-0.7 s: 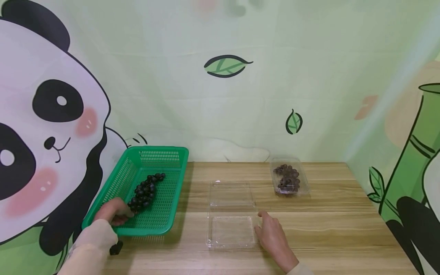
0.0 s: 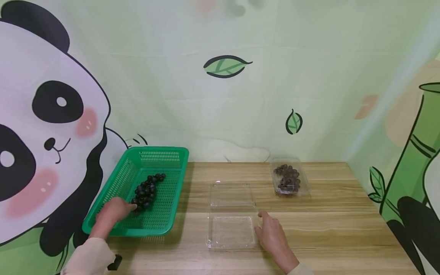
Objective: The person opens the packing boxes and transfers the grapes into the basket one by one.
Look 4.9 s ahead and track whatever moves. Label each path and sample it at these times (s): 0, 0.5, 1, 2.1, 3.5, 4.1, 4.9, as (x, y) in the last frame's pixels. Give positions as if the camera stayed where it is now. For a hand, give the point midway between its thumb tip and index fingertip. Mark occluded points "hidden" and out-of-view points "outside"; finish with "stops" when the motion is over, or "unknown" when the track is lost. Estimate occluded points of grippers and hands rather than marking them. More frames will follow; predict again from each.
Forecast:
empty open clear clamshell box: (232, 216) (232, 216) (232, 216) (232, 216) (232, 216) (230, 214) (222, 206)
left hand: (136, 205) (145, 198) (151, 197) (169, 209) (172, 218) stops
right hand: (252, 214) (252, 214) (252, 214) (252, 214) (253, 214) (250, 211) (241, 203)

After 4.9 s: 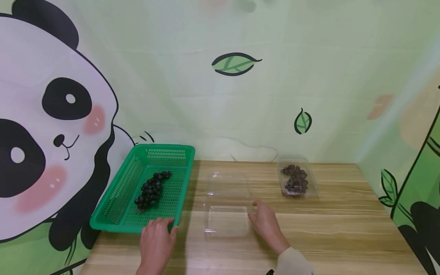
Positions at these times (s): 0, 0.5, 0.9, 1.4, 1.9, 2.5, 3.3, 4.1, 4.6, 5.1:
empty open clear clamshell box: (228, 205) (223, 200) (220, 195) (217, 191) (216, 190) stops
right hand: (247, 203) (242, 197) (237, 193) (235, 189) (234, 187) (233, 186) (233, 185) (236, 184) (235, 183) (234, 181)

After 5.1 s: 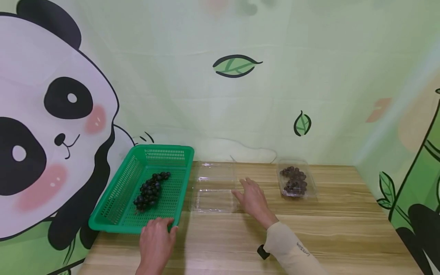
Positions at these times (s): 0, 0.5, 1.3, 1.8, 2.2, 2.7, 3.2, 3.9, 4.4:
right hand: (233, 182) (232, 182) (241, 182) (250, 181) (258, 180) (271, 179) (283, 178) (299, 177) (304, 177)

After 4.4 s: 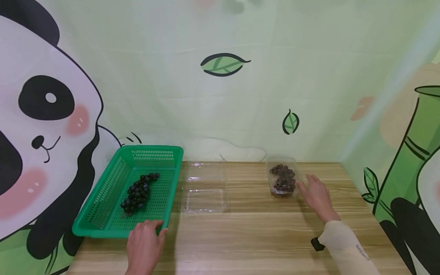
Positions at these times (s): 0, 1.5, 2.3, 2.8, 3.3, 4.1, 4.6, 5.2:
closed clear box of grapes: (284, 177) (284, 178) (283, 180) (283, 183) (284, 188) (284, 193) (285, 197) (286, 203)
right hand: (293, 175) (290, 182) (290, 183) (290, 188) (290, 193) (291, 199) (292, 204) (295, 210)

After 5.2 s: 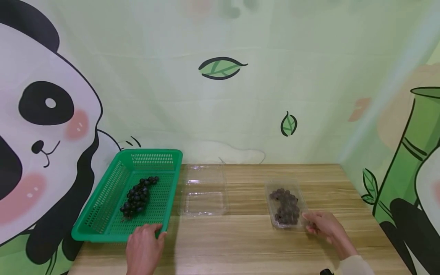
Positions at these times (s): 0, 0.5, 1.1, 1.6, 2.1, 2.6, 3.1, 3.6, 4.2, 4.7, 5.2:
closed clear box of grapes: (285, 205) (288, 211) (289, 217) (290, 223) (291, 229) (292, 234) stops
left hand: (166, 222) (166, 222) (166, 222) (166, 222) (166, 223) (166, 222) (166, 223) (167, 219) (190, 215) (218, 220) (244, 232)
right hand: (294, 211) (297, 218) (298, 224) (300, 229) (303, 235) (304, 242) stops

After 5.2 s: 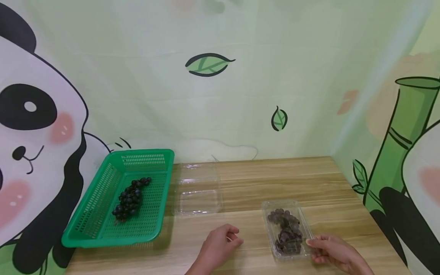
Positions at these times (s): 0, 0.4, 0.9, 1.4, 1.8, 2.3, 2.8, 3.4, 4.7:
closed clear box of grapes: (286, 230) (286, 230) (286, 230) (286, 230) (285, 230) (283, 229) (275, 231) (267, 234) (252, 240)
left hand: (238, 228) (253, 235) (261, 235) (267, 240) (265, 241) (264, 243) (258, 247) (248, 251) (232, 256)

